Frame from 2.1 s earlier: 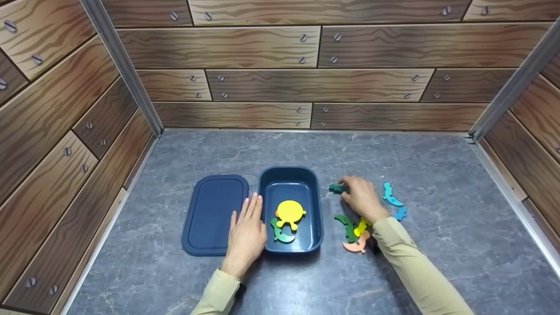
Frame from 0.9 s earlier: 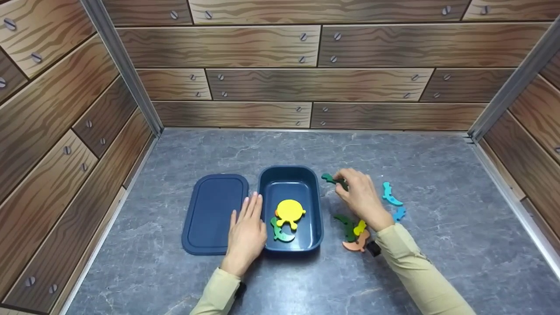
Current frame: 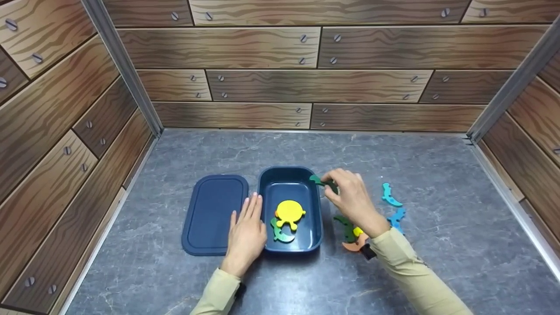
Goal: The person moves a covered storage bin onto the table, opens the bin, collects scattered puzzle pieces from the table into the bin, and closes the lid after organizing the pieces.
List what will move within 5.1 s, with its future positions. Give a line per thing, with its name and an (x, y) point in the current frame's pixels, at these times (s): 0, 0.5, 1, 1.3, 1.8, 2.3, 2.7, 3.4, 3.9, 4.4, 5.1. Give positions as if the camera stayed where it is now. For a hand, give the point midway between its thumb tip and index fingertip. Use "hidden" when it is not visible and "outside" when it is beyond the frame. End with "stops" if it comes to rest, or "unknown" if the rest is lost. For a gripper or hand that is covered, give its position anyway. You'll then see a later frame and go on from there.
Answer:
dark green curved puzzle piece: (321, 183) (312, 186) (301, 190) (294, 193) (284, 200) (269, 219) stops
right hand: (330, 188) (322, 191) (313, 195) (307, 198) (298, 203) (308, 196) (319, 192) (337, 190) (349, 189) (357, 191) (358, 200)

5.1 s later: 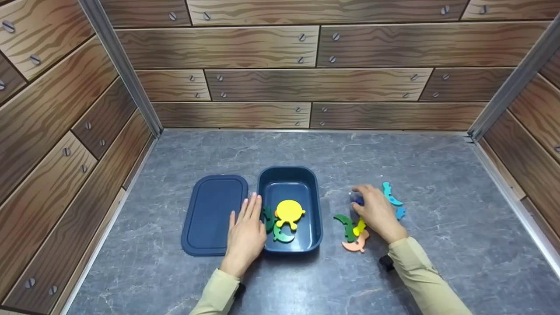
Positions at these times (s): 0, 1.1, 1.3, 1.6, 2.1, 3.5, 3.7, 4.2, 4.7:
dark blue curved puzzle piece: (359, 201) (360, 203) (360, 202) (359, 202) (356, 200) (350, 188) (348, 187) (345, 183) (342, 180)
right hand: (358, 200) (363, 203) (364, 203) (364, 203) (362, 205) (355, 195) (354, 193) (351, 189) (349, 186)

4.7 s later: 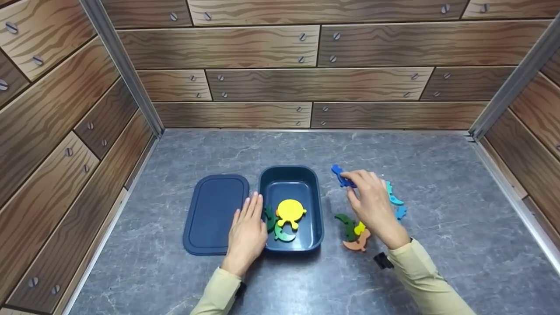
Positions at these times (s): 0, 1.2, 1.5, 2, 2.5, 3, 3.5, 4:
dark blue curved puzzle piece: (343, 179) (320, 176) (311, 177) (296, 183) (287, 190) (284, 200) (283, 216) (283, 216)
right hand: (349, 185) (329, 183) (321, 185) (309, 191) (301, 198) (295, 205) (293, 208) (309, 202)

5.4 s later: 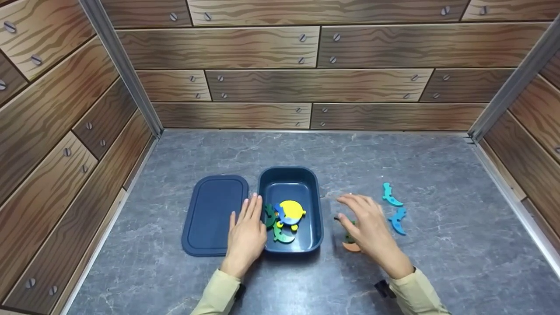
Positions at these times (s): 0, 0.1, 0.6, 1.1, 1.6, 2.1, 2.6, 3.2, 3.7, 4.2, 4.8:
peach curved puzzle piece: (353, 248) (353, 248) (353, 248) (353, 248) (354, 251) (353, 250) (351, 247) (349, 241) (349, 237) stops
right hand: (343, 210) (346, 211) (353, 222) (352, 236) (352, 248) (353, 250) (352, 248) (352, 246) (349, 241) stops

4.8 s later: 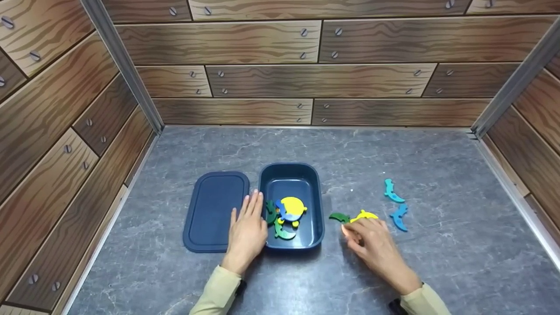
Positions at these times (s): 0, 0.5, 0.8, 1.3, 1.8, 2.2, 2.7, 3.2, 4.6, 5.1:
peach curved puzzle piece: (350, 234) (350, 230) (350, 228) (347, 221) (342, 212) (337, 205) (331, 197) (322, 192) (292, 187) (287, 192)
right hand: (350, 235) (351, 232) (352, 228) (349, 221) (345, 213) (340, 207) (334, 199) (323, 194) (296, 188) (290, 193)

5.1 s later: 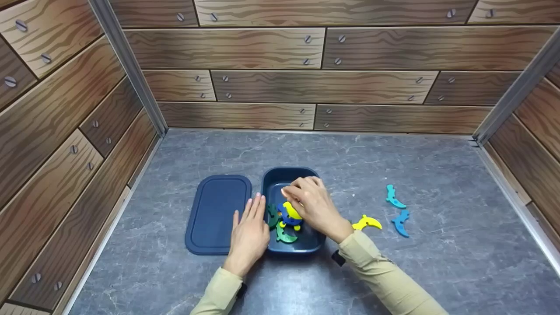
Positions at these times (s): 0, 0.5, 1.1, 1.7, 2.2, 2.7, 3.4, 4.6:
peach curved puzzle piece: (289, 196) (304, 197) (307, 202) stops
right hand: (292, 196) (302, 196) (326, 195) (341, 197) (350, 203) (348, 211) (346, 220) (347, 223)

